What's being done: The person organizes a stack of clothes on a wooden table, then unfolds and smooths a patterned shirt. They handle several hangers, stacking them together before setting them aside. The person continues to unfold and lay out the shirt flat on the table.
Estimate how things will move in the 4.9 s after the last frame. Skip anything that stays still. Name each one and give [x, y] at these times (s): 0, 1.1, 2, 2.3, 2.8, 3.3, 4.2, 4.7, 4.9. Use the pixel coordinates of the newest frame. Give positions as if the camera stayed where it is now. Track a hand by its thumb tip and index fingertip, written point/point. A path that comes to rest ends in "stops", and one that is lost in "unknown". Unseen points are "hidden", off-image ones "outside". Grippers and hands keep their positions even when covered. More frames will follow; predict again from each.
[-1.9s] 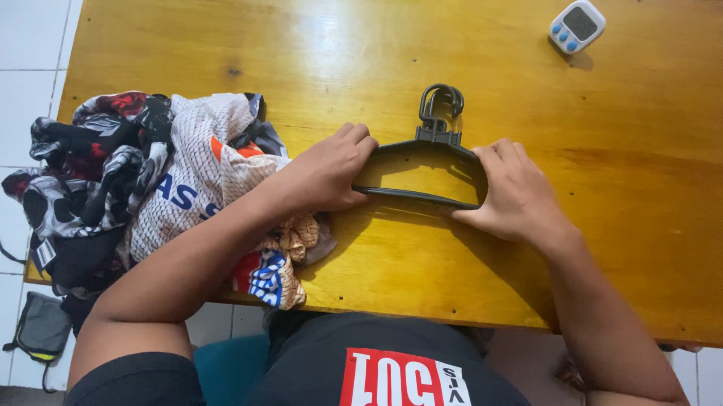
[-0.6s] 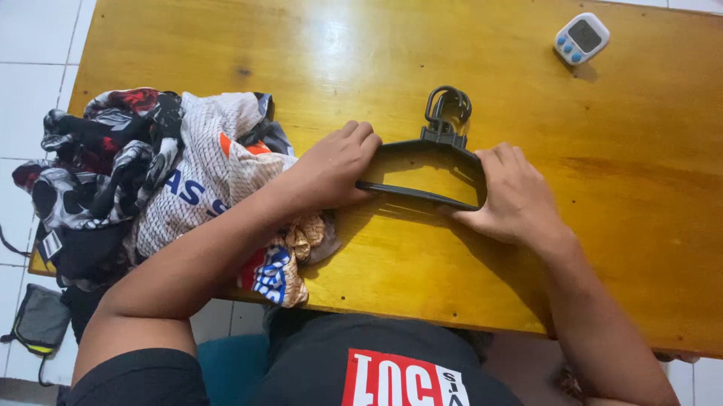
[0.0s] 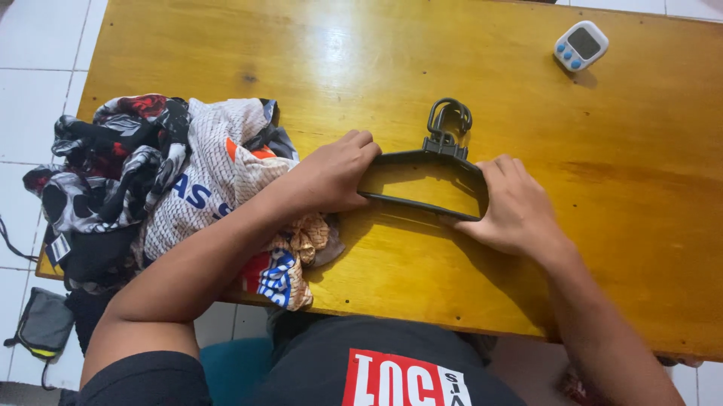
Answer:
stack of black plastic hangers: [432, 169] [565, 193] [609, 180] stops
gray cat-print shirt: [329, 242] [329, 242] [329, 242] [329, 242] [329, 242] [329, 242] [379, 162] [386, 151] [384, 150]
white and tan jersey with blue lettering: [226, 189] [226, 189] [226, 189] [226, 189] [226, 189] [226, 189] [291, 183] stops
left hand: [362, 203]/[369, 163] [371, 183]/[364, 170] [369, 182]/[364, 170] [370, 182]/[364, 171] [366, 175]/[363, 168] [374, 163]/[366, 162] [332, 231]/[318, 205] [292, 184]/[297, 174] [271, 171]/[272, 156]
right hand: [458, 230]/[477, 172] [550, 246]/[605, 217] [592, 229]/[683, 196] [543, 203]/[608, 148] [389, 227]/[387, 180] [388, 223]/[388, 181] [423, 196]/[416, 199] [397, 206]/[404, 175] [372, 221]/[384, 182]

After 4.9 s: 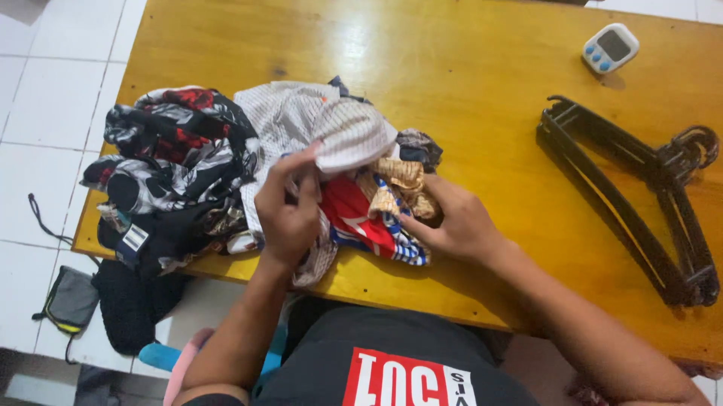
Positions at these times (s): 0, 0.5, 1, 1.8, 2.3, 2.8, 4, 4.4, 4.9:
gray cat-print shirt: [418, 151] [401, 120] [402, 144] [412, 176] [441, 188] [435, 184] [436, 183] [445, 189] [449, 191]
white and tan jersey with blue lettering: [330, 178] [337, 163] [322, 162] [309, 170] [257, 156] [276, 163] [192, 143] [204, 147] [165, 141]
left hand: [313, 167]/[315, 153] [304, 158]/[301, 134] [385, 221]/[373, 183] [390, 224]/[371, 218] [299, 199]/[273, 183] [334, 204]/[334, 174] [122, 173]/[87, 149] [329, 177]/[323, 135] [264, 153]/[245, 119]
right hand: [402, 220]/[415, 182] [401, 161]/[406, 154] [405, 218]/[390, 194] [478, 144]/[456, 168] [548, 193]/[547, 203] [474, 234]/[481, 185] [494, 228]/[490, 190] [516, 209]/[498, 213] [534, 195]/[522, 222]

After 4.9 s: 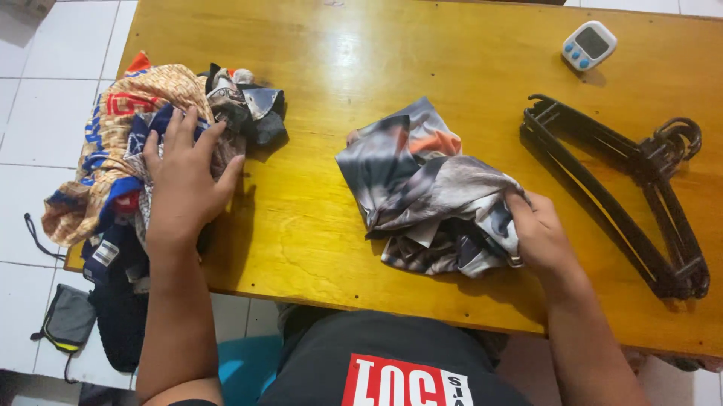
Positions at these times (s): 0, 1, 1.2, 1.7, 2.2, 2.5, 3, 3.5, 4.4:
gray cat-print shirt: [429, 189] [425, 213] [433, 207] [450, 201] [463, 198] [466, 200] [458, 199] [442, 215] [467, 206]
white and tan jersey with blue lettering: [141, 152] [157, 159] stops
left hand: [244, 160]/[224, 127] [391, 176]/[397, 152] [400, 191]/[401, 138] [384, 153]/[375, 127] [386, 161]/[354, 125] [385, 156]/[373, 146] [301, 93]/[307, 128] [397, 168]/[411, 152] [405, 180]/[407, 127]
right hand: [513, 190]/[502, 217] [442, 203]/[437, 193] [481, 174]/[468, 179] [564, 151]/[546, 164] [619, 152]/[608, 139] [631, 148]/[606, 136] [620, 145]/[583, 147] [511, 178]/[474, 148] [553, 141]/[542, 146]

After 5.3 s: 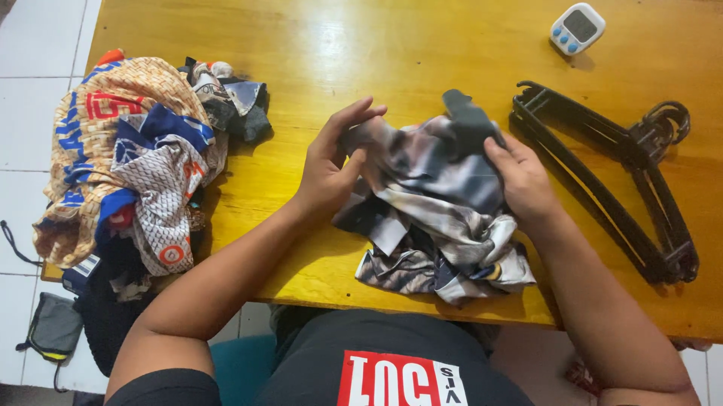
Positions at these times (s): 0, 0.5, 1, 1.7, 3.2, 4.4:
gray cat-print shirt: [438, 203] [455, 203] [441, 209] [449, 201] [436, 181] [408, 198]
left hand: [369, 154]/[369, 98] [387, 172]/[388, 137] [382, 154]/[381, 146] [389, 169]/[380, 152] [304, 96]/[308, 96] [309, 95]/[316, 110]
right hand: [490, 136]/[473, 139] [577, 114]/[545, 113] [448, 187]/[470, 118] [537, 133]/[547, 121] [566, 132]/[564, 102] [458, 184]/[458, 159]

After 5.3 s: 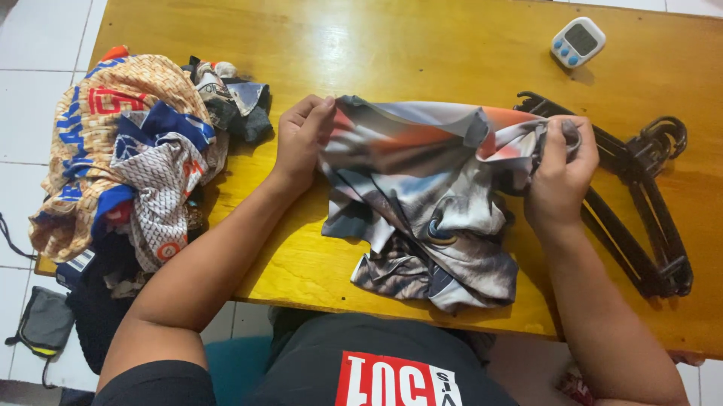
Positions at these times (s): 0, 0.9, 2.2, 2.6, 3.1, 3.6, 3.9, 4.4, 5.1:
gray cat-print shirt: [432, 194] [438, 196] [424, 207] [427, 214] [425, 211] [430, 215] [445, 238] [502, 202] [512, 186]
left hand: [327, 103]/[331, 119] [340, 109]/[342, 125] [348, 144]/[360, 117] [346, 145]/[360, 114] [310, 111]/[327, 113] [328, 120]/[383, 139] [403, 233]/[421, 279] [400, 192]/[415, 174] [401, 215]/[393, 202]
right hand: [555, 127]/[547, 133] [568, 125]/[561, 129] [455, 183]/[457, 141] [450, 192]/[474, 128] [489, 180]/[488, 156] [485, 191]/[485, 163] [453, 239]/[458, 231] [467, 225]/[470, 223] [479, 286]/[478, 285]

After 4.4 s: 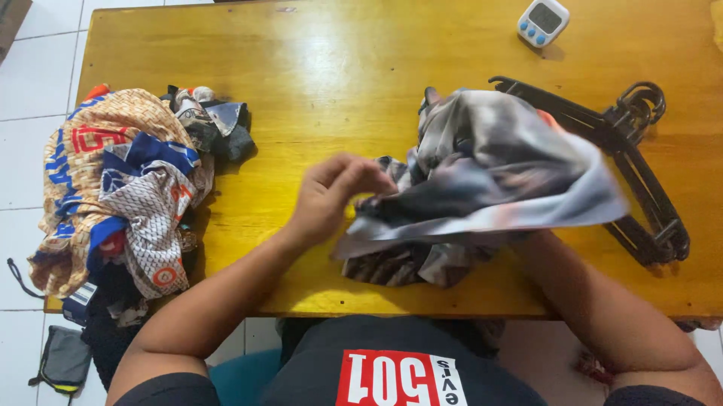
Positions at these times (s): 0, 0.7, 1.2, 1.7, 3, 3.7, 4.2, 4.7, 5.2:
gray cat-print shirt: [474, 186] [485, 170] [441, 156] [430, 159] [448, 192] [408, 179] [411, 191] [411, 187] [403, 183]
left hand: [369, 189]/[382, 170] [378, 211]/[368, 200] [321, 157]/[334, 114] [346, 182]/[358, 163] [257, 153]/[265, 142] [316, 213]/[327, 200] [290, 225]/[293, 210] [289, 230]/[281, 185] [266, 247]/[283, 219]
right hand: [444, 213]/[448, 211] [471, 273]/[470, 272] [480, 262]/[478, 263] [480, 196]/[473, 198] [620, 249]/[596, 229] [482, 238]/[489, 219] [636, 202]/[610, 198] [663, 183]/[622, 186] [481, 258]/[488, 266]

